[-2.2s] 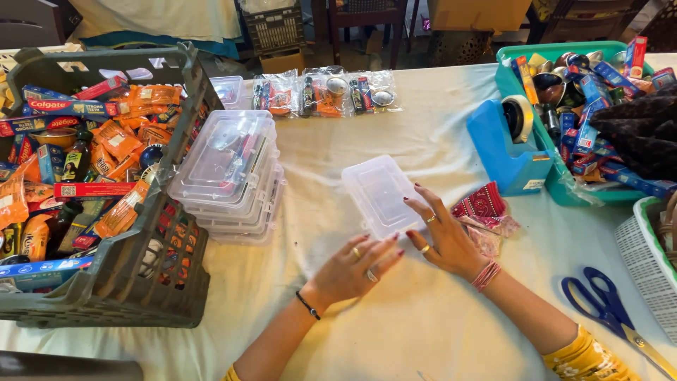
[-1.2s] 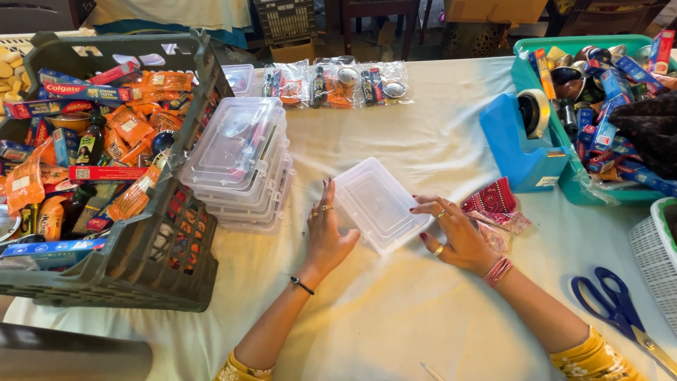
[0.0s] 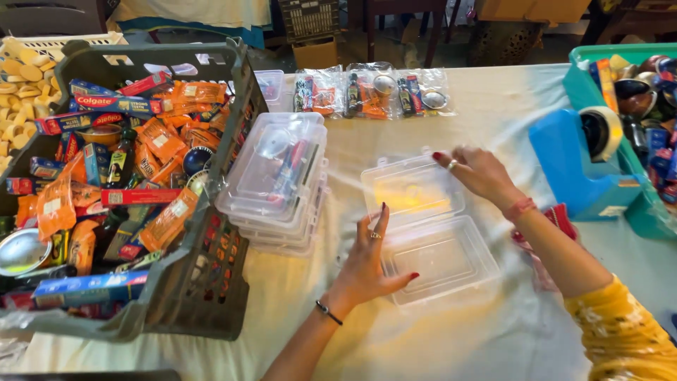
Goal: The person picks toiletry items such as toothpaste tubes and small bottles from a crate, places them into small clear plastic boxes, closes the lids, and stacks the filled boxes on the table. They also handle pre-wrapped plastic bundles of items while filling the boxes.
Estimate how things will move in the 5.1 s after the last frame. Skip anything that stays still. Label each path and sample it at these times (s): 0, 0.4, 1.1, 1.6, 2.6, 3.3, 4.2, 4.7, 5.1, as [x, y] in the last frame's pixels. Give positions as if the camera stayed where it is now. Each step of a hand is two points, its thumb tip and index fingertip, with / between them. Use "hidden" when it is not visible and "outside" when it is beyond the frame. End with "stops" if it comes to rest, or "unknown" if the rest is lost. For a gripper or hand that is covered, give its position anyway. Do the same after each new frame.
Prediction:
clear plastic hinged box: [428, 233] [420, 226] [415, 227] [431, 257] [428, 242] [434, 243] [433, 275] [452, 341] outside
wrapped toiletry bundle with toothpaste: [423, 93] [427, 94] [470, 85] [453, 307] [428, 283] [443, 280] [445, 280] [457, 342] outside
left hand: [415, 277]/[387, 207] [409, 266]/[371, 200] [402, 265]/[371, 202] [388, 260]/[381, 209] [387, 255]/[379, 225] [412, 292]/[422, 259] [434, 316]/[437, 263] [425, 358]/[432, 320] outside
right hand: [439, 157]/[449, 168] [423, 95]/[426, 91] [482, 101]/[477, 87] [486, 265]/[450, 260] [424, 254]/[417, 243] [465, 270]/[470, 236] [485, 239]/[463, 253] [511, 213]/[478, 223] [512, 214]/[479, 223]

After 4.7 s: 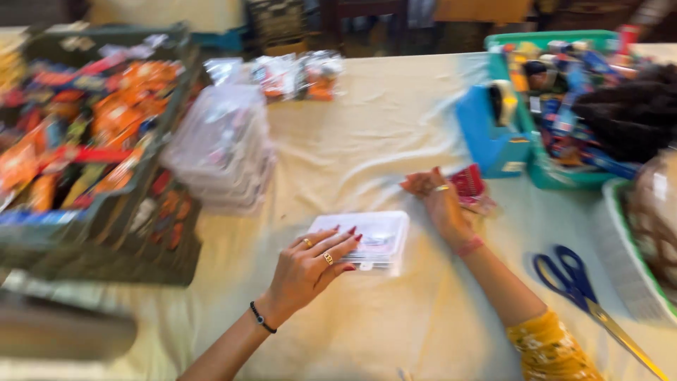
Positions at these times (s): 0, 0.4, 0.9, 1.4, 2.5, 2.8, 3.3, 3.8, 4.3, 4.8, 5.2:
clear plastic hinged box: [360, 240] [186, 380] outside [207, 139] [205, 95] stops
wrapped toiletry bundle with toothpaste: [365, 243] [197, 376] outside [219, 142] [216, 108] stops
left hand: [349, 267]/[353, 236] [129, 378]/[157, 365] outside [186, 156]/[179, 152] unknown
right hand: [439, 169]/[414, 180] [438, 168]/[414, 179] [436, 165]/[413, 177] [434, 167]/[413, 179] [429, 179]/[409, 189] [429, 177]/[410, 187] [423, 176]/[404, 188] [416, 178]/[399, 191] [387, 218]/[397, 173] [376, 228]/[373, 192] [376, 230]/[371, 195]

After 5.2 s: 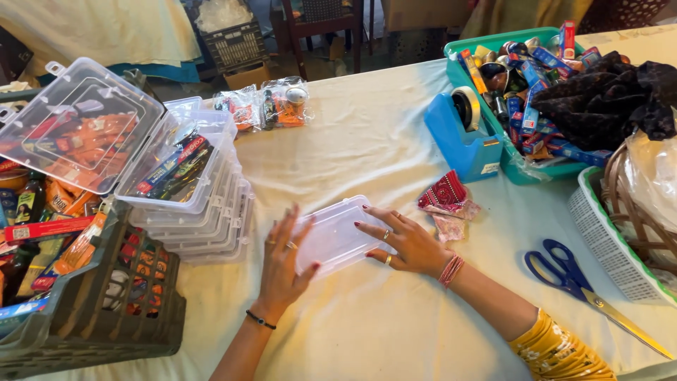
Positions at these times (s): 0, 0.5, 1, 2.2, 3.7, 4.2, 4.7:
clear plastic hinged box: [336, 235] [351, 223] [336, 219] [341, 232] [359, 250] [360, 247] [358, 242]
left hand: [324, 260]/[314, 221] [336, 272]/[325, 236] [356, 301]/[352, 252] [336, 267]/[315, 227] [347, 294]/[307, 224] [348, 299]/[316, 235] [346, 298]/[306, 216]
right hand: [367, 256]/[357, 221] [378, 233]/[372, 208] [374, 246]/[363, 211] [371, 256]/[363, 231] [402, 220]/[400, 201] [403, 206]/[398, 207] [386, 218]/[393, 213]

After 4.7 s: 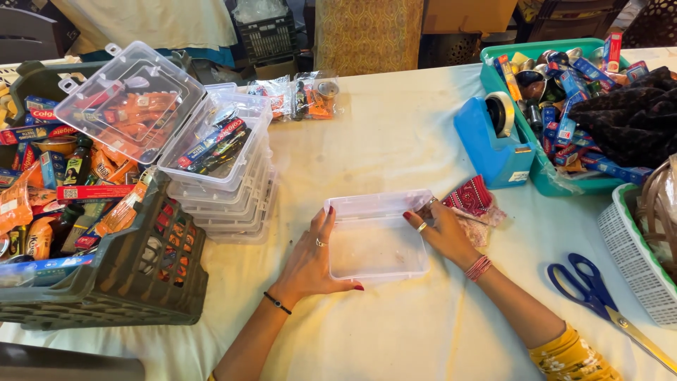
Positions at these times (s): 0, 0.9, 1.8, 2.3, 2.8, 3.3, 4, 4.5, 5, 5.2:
clear plastic hinged box: [378, 237] [366, 226] [357, 220] [370, 233] [371, 249] [370, 240] stops
wrapped toiletry bundle with orange sachet: [316, 97] [316, 97] [328, 101] [374, 105] [406, 212] [369, 268] stops
red patterned cloth: [473, 207] [473, 202] [459, 201] [468, 221] [477, 240] [476, 223] [476, 204] stops
left hand: [362, 290]/[330, 206] [350, 252]/[310, 196] [344, 250]/[322, 201] [341, 252]/[320, 205] [344, 255]/[324, 216] [333, 250]/[328, 219] [348, 270]/[342, 250] [350, 275]/[351, 256] [348, 283]/[350, 252] [350, 281]/[352, 252]
right hand: [407, 216]/[414, 212] [431, 193]/[423, 184] [352, 103]/[356, 110] [404, 99]/[408, 98] [455, 172]/[450, 169] [384, 246]/[375, 238] [413, 269]/[400, 248] [398, 301]/[386, 264] [387, 301]/[384, 250] [384, 294]/[384, 247]

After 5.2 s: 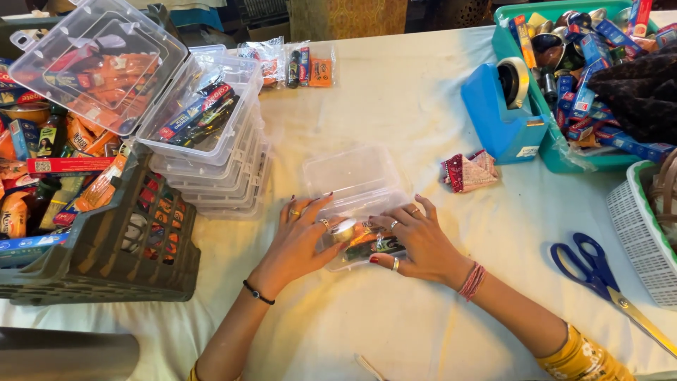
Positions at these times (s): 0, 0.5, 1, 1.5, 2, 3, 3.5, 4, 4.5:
wrapped toiletry bundle with orange sachet: [362, 235] [369, 227] [367, 223] [373, 225] [366, 200] [377, 245] [378, 251] [377, 256] [374, 256]
left hand: [341, 248]/[343, 221] [344, 233]/[348, 216] [343, 231]/[344, 206] [344, 205]/[357, 203] [344, 200]/[347, 184] [370, 225]/[386, 217] [373, 229]/[385, 221] [375, 232]/[386, 229] [374, 233]/[386, 229]
right hand: [374, 261]/[375, 215] [382, 253]/[384, 214] [379, 263]/[377, 230] [384, 224]/[369, 172] [381, 207]/[390, 196] [414, 205]/[399, 199] [411, 213]/[402, 211] [409, 231]/[406, 222] [410, 230]/[407, 224]

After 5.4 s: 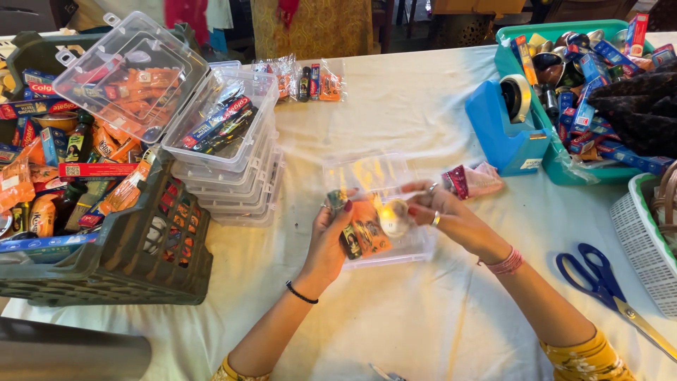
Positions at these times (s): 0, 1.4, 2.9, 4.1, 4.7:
wrapped toiletry bundle with orange sachet: [368, 224] [395, 235] [388, 238] [390, 238] [400, 244]
left hand: [349, 207]/[356, 194] [367, 242]/[354, 224] [366, 238]/[360, 233] [378, 242]/[379, 214] [381, 248]/[379, 221]
right hand: [416, 206]/[410, 181] [426, 201]/[423, 196] [410, 234]/[397, 216] [396, 236]/[401, 216] [431, 200]/[436, 177]

